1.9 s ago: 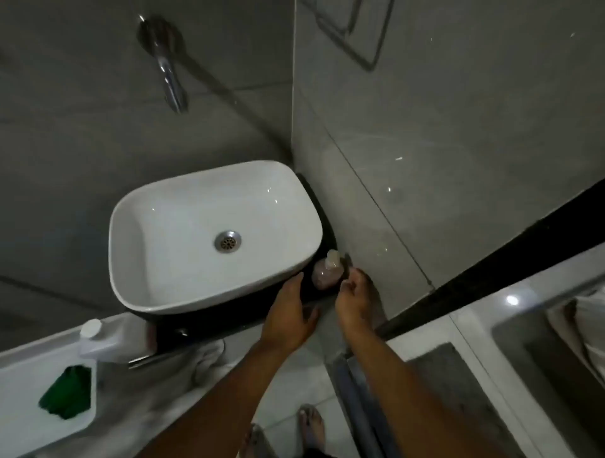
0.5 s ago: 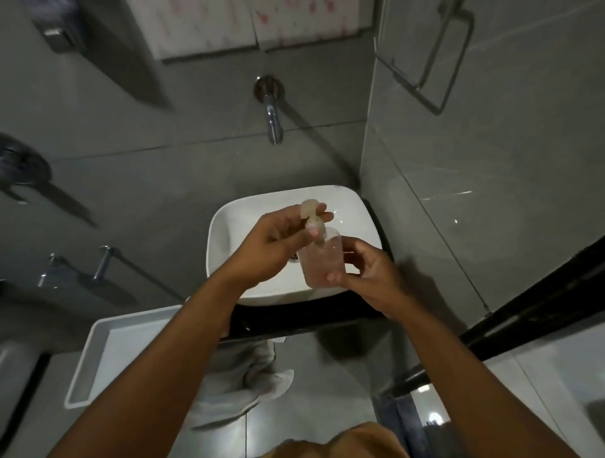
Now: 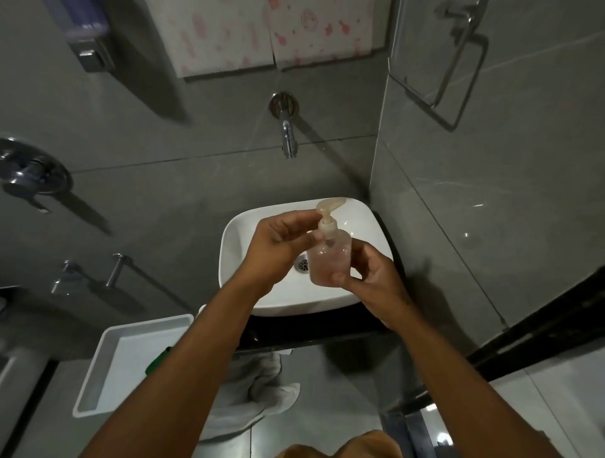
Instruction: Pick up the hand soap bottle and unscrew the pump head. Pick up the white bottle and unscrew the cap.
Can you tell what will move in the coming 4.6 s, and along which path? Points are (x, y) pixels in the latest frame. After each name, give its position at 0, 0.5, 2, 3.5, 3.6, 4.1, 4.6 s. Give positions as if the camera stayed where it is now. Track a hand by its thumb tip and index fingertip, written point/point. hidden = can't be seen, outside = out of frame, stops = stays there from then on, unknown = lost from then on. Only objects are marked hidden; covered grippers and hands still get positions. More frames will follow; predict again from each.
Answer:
pink hand soap bottle: (329, 260) (330, 264) (351, 265) (382, 289) (383, 292) (375, 303) (387, 311)
pump head with dip tube: (327, 223) (327, 227) (247, 200) (295, 330) (306, 327) (293, 332) (293, 332)
left hand: (321, 233)/(327, 214) (332, 236)/(340, 221) (248, 200)/(243, 199) (297, 335)/(293, 336) (307, 330)/(302, 330) (378, 319)/(371, 292) (381, 322)/(378, 303)
right hand: (329, 277)/(338, 243) (329, 278)/(338, 244) (348, 283)/(358, 247) (387, 315)/(391, 278) (390, 317)/(394, 281) (376, 323)/(385, 293) (397, 327)/(397, 308)

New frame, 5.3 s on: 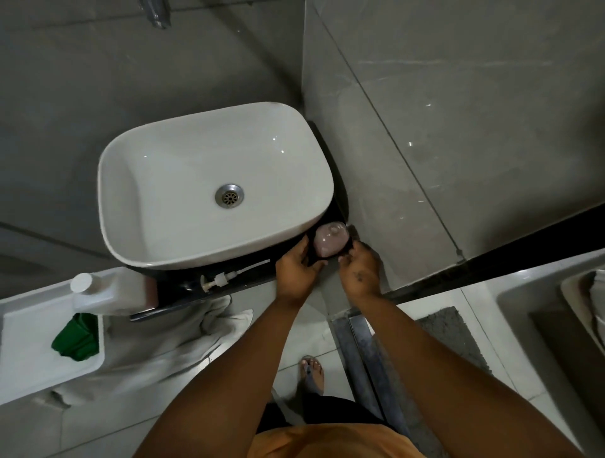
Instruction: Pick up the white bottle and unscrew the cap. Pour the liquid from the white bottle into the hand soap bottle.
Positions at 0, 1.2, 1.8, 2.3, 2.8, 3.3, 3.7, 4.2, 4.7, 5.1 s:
white plastic refill bottle: (115, 292) (87, 292) (54, 247) (69, 239) (58, 243) (51, 253) (89, 296) (114, 299) (122, 296) (119, 296)
small white screw cap: (82, 283) (72, 254) outside outside outside outside (163, 277) (179, 288) stops
left hand: (325, 264)/(310, 237) (96, 312)/(61, 277) (55, 265)/(6, 204) (66, 259)/(18, 195) (58, 265)/(14, 195) (60, 274)/(8, 216) (98, 322)/(69, 278) (120, 324)/(98, 288) (122, 322)/(106, 283) (122, 321)/(108, 285)
right hand: (343, 257)/(347, 244) (95, 263)/(87, 275) outside outside outside outside (167, 292)/(160, 273) (180, 295)/(180, 286) (202, 291)/(207, 278) (331, 264)/(362, 234)

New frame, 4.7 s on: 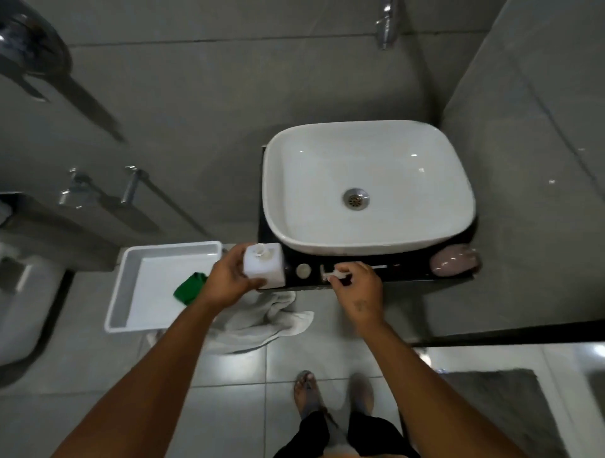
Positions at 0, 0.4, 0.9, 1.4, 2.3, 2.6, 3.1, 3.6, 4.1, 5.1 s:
pink hand soap bottle: (453, 261) (453, 261) (451, 261) (449, 269) (419, 213) (419, 205) (416, 205) (413, 208) (408, 211) (414, 215)
white plastic refill bottle: (265, 265) (266, 264) (265, 264) (270, 262) (344, 167) (339, 165) (343, 164) (344, 165) stops
left hand: (262, 287)/(256, 251) (264, 286)/(261, 253) (263, 284)/(260, 254) (269, 286)/(264, 253) (334, 207)/(345, 128) (323, 202)/(342, 118) (321, 199)/(344, 115) (319, 200)/(349, 112) (318, 202)/(352, 117) (319, 203)/(352, 120)
right hand: (331, 278)/(336, 268) (455, 284)/(495, 262) (444, 280)/(467, 254) (439, 286)/(461, 263) (404, 237)/(433, 185) (406, 230)/(430, 179) (409, 227)/(419, 177) (408, 229)/(416, 182) (395, 233)/(415, 185) (400, 235)/(421, 188)

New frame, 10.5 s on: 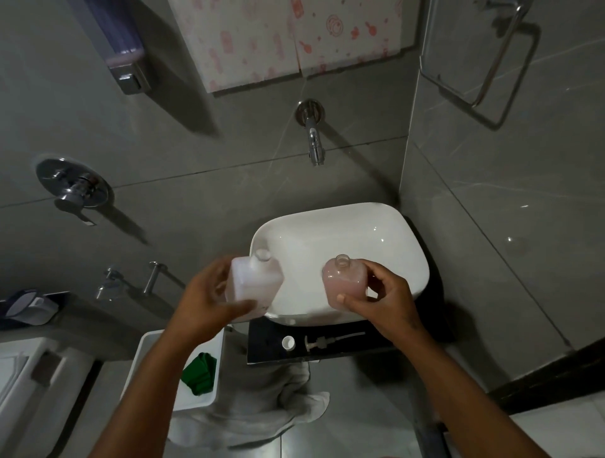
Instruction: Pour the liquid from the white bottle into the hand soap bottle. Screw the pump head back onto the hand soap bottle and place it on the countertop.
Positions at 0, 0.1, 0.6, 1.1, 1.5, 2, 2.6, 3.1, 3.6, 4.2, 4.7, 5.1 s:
pink hand soap bottle: (345, 282) (350, 284) (366, 292) (369, 294) (366, 296) (384, 297) (377, 297) (353, 289) (353, 290) (347, 290) (345, 285) (343, 284)
pump head with dip tube: (324, 342) (324, 342) (324, 342) (324, 342) (324, 342) (326, 339) (292, 308) (313, 219) (326, 217) (342, 255) (340, 249) (341, 249)
white plastic refill bottle: (253, 285) (237, 305) (224, 337) (227, 334) (252, 338) stops
left hand: (252, 308)/(246, 267) (239, 326)/(232, 289) (237, 357)/(234, 321) (244, 354)/(240, 318) (308, 408)/(295, 386) (321, 350)/(325, 337) (291, 316)/(287, 311) (323, 223)/(312, 214) (340, 221)/(325, 209) (342, 268)/(344, 247) (348, 263)/(337, 235) (345, 260)/(342, 243)
right hand: (340, 302)/(348, 266) (345, 302)/(352, 267) (361, 310)/(367, 277) (364, 313)/(370, 279) (361, 314)/(367, 280) (376, 314)/(387, 276) (370, 314)/(379, 275) (347, 307)/(355, 270) (346, 308)/(357, 270) (340, 306)/(350, 268) (340, 299)/(345, 262) (339, 300)/(343, 262)

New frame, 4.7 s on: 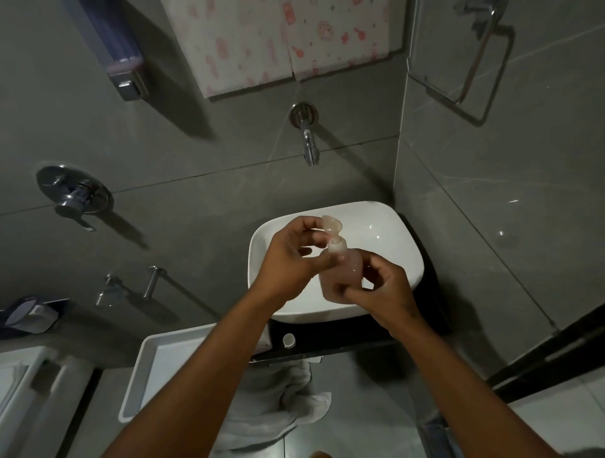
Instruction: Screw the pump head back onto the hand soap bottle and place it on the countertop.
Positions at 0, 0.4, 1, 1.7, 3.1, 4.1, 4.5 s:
pink hand soap bottle: (341, 277) (340, 276) (343, 271) (342, 273) (339, 280) (370, 284) (417, 315)
pump head with dip tube: (336, 242) (336, 241) (341, 239) (336, 238) (333, 246) (366, 257) (428, 296)
left hand: (344, 255)/(333, 228) (341, 253)/(338, 236) (338, 247)/(337, 233) (342, 246)/(340, 233) (332, 244)/(347, 236) (371, 304)/(366, 269) (425, 322)/(424, 300)
right hand: (337, 290)/(341, 255) (336, 291)/(340, 255) (341, 285)/(342, 252) (340, 284)/(343, 253) (337, 294)/(340, 260) (371, 294)/(381, 263) (437, 314)/(430, 306)

